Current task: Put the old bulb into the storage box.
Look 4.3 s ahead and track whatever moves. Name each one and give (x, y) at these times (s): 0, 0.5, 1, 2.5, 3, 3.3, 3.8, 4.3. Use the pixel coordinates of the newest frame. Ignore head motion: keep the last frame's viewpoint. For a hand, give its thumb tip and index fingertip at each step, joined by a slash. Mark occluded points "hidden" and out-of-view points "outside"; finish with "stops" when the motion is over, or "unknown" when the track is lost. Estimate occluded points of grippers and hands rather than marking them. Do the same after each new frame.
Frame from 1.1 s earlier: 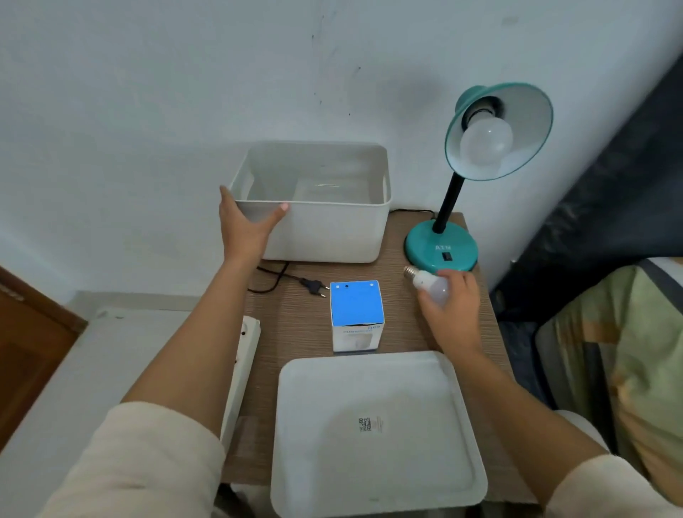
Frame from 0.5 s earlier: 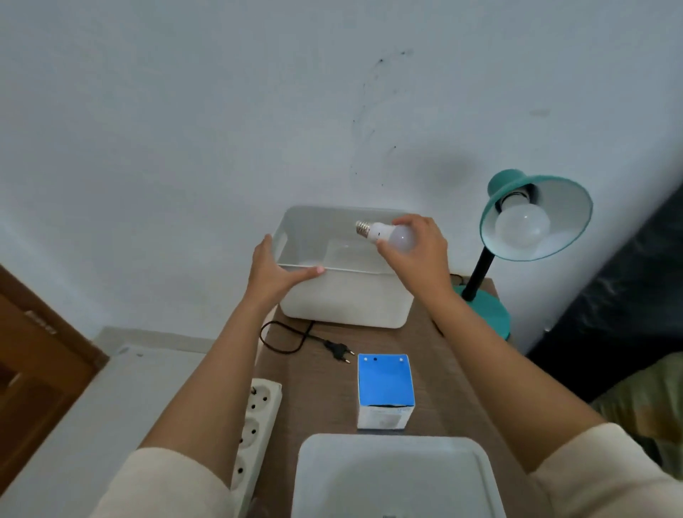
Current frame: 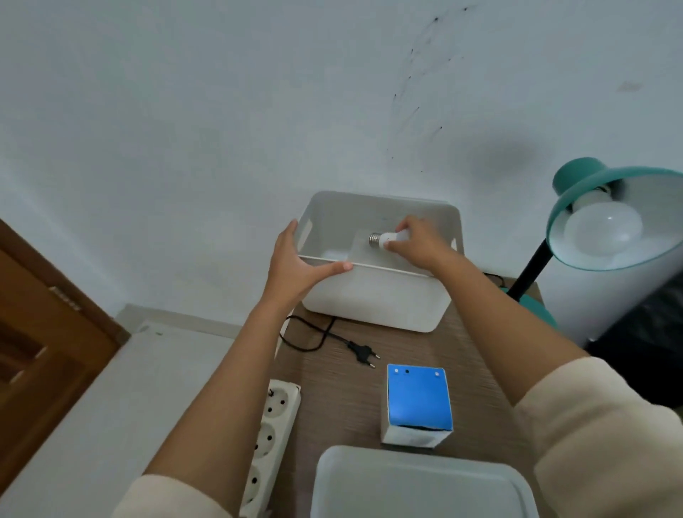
small white light bulb: (394, 239) (399, 237) (409, 244) (409, 244) hidden hidden hidden hidden
white storage box lid: (423, 489) (423, 489) (423, 489) (426, 397) (382, 244) (381, 232) stops
left hand: (350, 263)/(295, 217) (351, 263)/(293, 219) (331, 321)/(307, 292) (346, 497)/(298, 425) (333, 255)/(314, 243) (330, 229)/(311, 229) (325, 225)/(314, 227) (321, 222)/(308, 222)
right hand: (383, 243)/(397, 230) (402, 242)/(406, 216) (462, 316)/(465, 286) outside/(589, 480) (449, 262)/(458, 260) (437, 244)/(452, 246) (441, 240)/(458, 238) (445, 235)/(467, 223)

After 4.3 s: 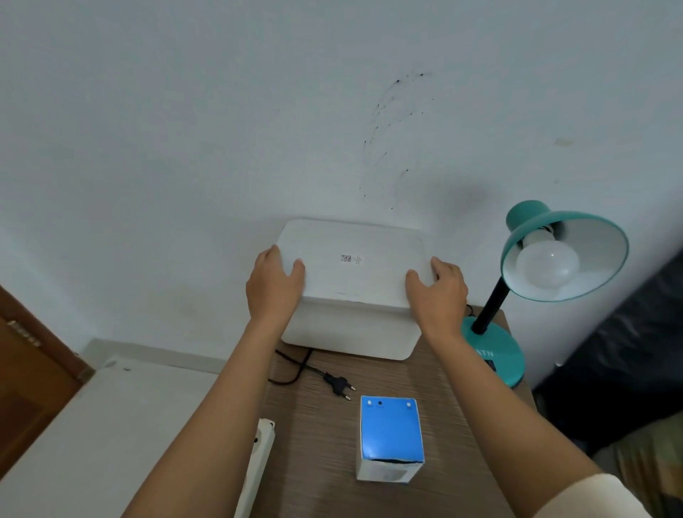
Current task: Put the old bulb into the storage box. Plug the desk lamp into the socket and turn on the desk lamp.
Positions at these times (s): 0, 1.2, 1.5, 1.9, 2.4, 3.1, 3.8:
black lamp plug with cord: (339, 385) (339, 385) (334, 384) (326, 383) (306, 382) (236, 446) (243, 444)
left hand: (297, 256)/(285, 256) (256, 369)/(231, 351) (263, 473)/(234, 459) (261, 478)/(232, 437) (261, 484)/(235, 450) (256, 486)/(231, 443) (257, 491)/(234, 445)
right hand: (414, 268)/(434, 257) (345, 344)/(343, 337) (306, 387)/(305, 376) (327, 393)/(318, 375) (299, 382)/(292, 371) (235, 429)/(237, 420) (243, 434)/(240, 423)

